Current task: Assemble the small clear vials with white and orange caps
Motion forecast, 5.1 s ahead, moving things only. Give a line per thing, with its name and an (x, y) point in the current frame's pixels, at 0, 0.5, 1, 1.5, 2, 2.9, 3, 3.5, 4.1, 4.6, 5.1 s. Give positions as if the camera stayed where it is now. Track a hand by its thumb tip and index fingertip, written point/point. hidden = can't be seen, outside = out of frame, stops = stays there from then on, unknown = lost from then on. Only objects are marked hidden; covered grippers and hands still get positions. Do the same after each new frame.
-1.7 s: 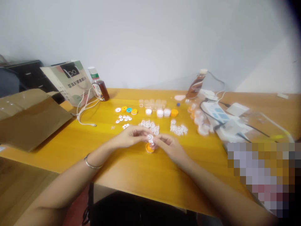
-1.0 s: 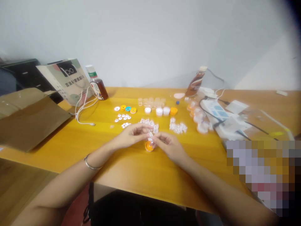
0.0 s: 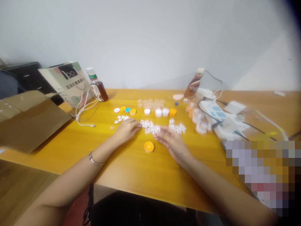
orange and white cap: (149, 147) (149, 147) (149, 147) (149, 147) (149, 147) (149, 147) (149, 146) (153, 145) (154, 145) (153, 145) (154, 139)
white plastic stem insert: (156, 134) (155, 134) (153, 133) (150, 138) (150, 139) (150, 134) (148, 134) (151, 139) (153, 142) (152, 142) (154, 133)
small white plastic basket: (142, 124) (142, 124) (148, 130) (150, 138) (150, 139) (149, 133) (147, 133) (150, 139) (152, 142) (151, 141) (153, 132)
left hand: (139, 128)/(141, 126) (140, 125)/(143, 125) (147, 132)/(151, 128) (146, 139)/(154, 136) (146, 137)/(157, 136) (149, 134)/(150, 131) (148, 133)/(149, 131) (152, 141)/(153, 139) (154, 144)/(156, 145) (153, 143)/(153, 142) (140, 111)/(139, 104)
right hand: (158, 132)/(160, 129) (155, 134)/(157, 130) (153, 138)/(154, 132) (151, 142)/(148, 136) (151, 140)/(151, 137) (151, 141)/(153, 137) (150, 149)/(152, 139) (154, 149)/(153, 145) (154, 149)/(154, 145) (153, 148)/(152, 144) (152, 141)/(152, 136)

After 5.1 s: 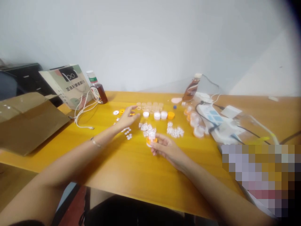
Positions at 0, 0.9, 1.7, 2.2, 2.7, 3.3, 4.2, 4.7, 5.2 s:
orange and white cap: (151, 143) (154, 140) (157, 139) (153, 144) (153, 142) (155, 142) (156, 141) (152, 144) (153, 143)
small clear vial: (139, 107) (146, 123) (151, 132) stops
left hand: (139, 114)/(138, 107) (145, 125)/(146, 115) (153, 137)/(152, 128) (148, 135)/(156, 128) (149, 133)/(152, 123) (153, 136)/(153, 129) (155, 137)/(148, 132) (150, 135)/(158, 128) (147, 132)/(152, 126)
right hand: (150, 144)/(150, 139) (152, 143)/(149, 138) (152, 141)/(150, 139) (155, 141)/(152, 148) (150, 144)/(150, 144) (151, 144)/(149, 142) (151, 144)/(153, 145) (151, 144)/(151, 148) (150, 144)/(151, 146)

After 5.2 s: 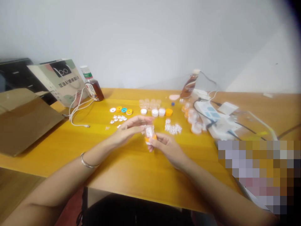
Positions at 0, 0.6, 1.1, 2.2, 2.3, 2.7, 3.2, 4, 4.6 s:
orange and white cap: (151, 140) (150, 140) (151, 140) (152, 138) (153, 135) (154, 134) (153, 137) (153, 134) (152, 135)
left hand: (145, 129)/(150, 123) (147, 133)/(149, 126) (144, 130)/(150, 122) (148, 130)/(146, 122) (148, 128)/(145, 121) (152, 137)/(154, 133) (153, 138)/(155, 137) (153, 137)/(152, 133) (153, 139)/(155, 128)
right hand: (148, 141)/(148, 144) (146, 144)/(147, 144) (147, 143)/(147, 143) (148, 140)/(148, 141) (150, 138)/(149, 141) (152, 134)/(149, 140) (157, 134)/(151, 142) (153, 135)/(146, 134) (153, 136)/(152, 131)

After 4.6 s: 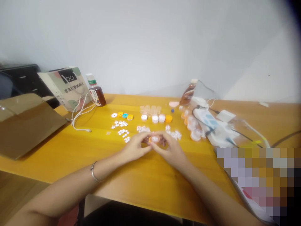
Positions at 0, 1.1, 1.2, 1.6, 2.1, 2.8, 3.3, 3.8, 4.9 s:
orange and white cap: (153, 141) hidden hidden (179, 115) stops
small clear vial: (155, 138) hidden hidden (180, 110) stops
left hand: (153, 145)/(156, 134) (153, 142)/(156, 134) (152, 142)/(156, 134) (150, 145)/(152, 148) (148, 158)/(151, 161) (147, 161)/(150, 163) (133, 133)/(134, 134) (115, 123)/(115, 123) (123, 121)/(124, 120)

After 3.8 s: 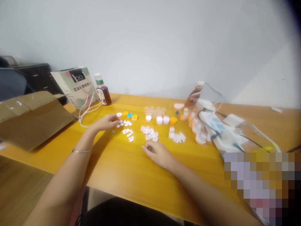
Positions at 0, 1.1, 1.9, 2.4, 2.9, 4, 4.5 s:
white round cap disc: (119, 114) hidden (119, 117) (124, 118) (147, 144) stops
small white round insert: (118, 126) (118, 126) (147, 147) (147, 147) (150, 144) stops
left hand: (120, 122)/(119, 122) (128, 121)/(129, 119) (119, 119)/(118, 119) (127, 121)/(127, 121) (145, 149)/(148, 144) (147, 144)/(148, 145) (146, 144)/(147, 145)
right hand: (144, 147)/(149, 153) (149, 136)/(152, 145) (148, 149)/(147, 147) (148, 147)/(148, 148) (148, 151)/(148, 147) (146, 146)/(147, 141) (146, 147)/(146, 142)

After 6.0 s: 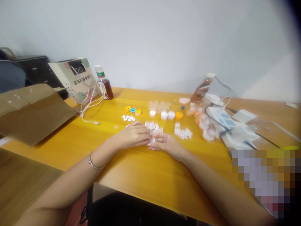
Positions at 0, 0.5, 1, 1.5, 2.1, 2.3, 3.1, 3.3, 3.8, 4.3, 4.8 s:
white round cap disc: (151, 143) (152, 142) (153, 140) (152, 142) (151, 142) (151, 141) (150, 140) (150, 140) (149, 139) (150, 137) (151, 136)
tiny white plastic piece: hidden hidden hidden hidden hidden hidden hidden (127, 127) (128, 127) (130, 122) (148, 132)
left hand: (150, 141)/(150, 140) (150, 140)/(149, 141) (150, 140)/(151, 139) (151, 141)/(151, 141) (151, 141)/(150, 142) (151, 141)/(149, 141) (145, 133)/(147, 133) (131, 121)/(131, 122) (130, 126)/(130, 126) (131, 124)/(131, 125) (147, 135)/(148, 135)
right hand: (151, 144)/(151, 139) (151, 143)/(151, 138) (151, 142)/(151, 136) (151, 145)/(149, 138) (150, 145)/(149, 137) (150, 145)/(149, 136) (149, 145)/(149, 137) (149, 144)/(150, 136) (149, 143)/(149, 136) (150, 142)/(149, 133) (150, 141)/(149, 130)

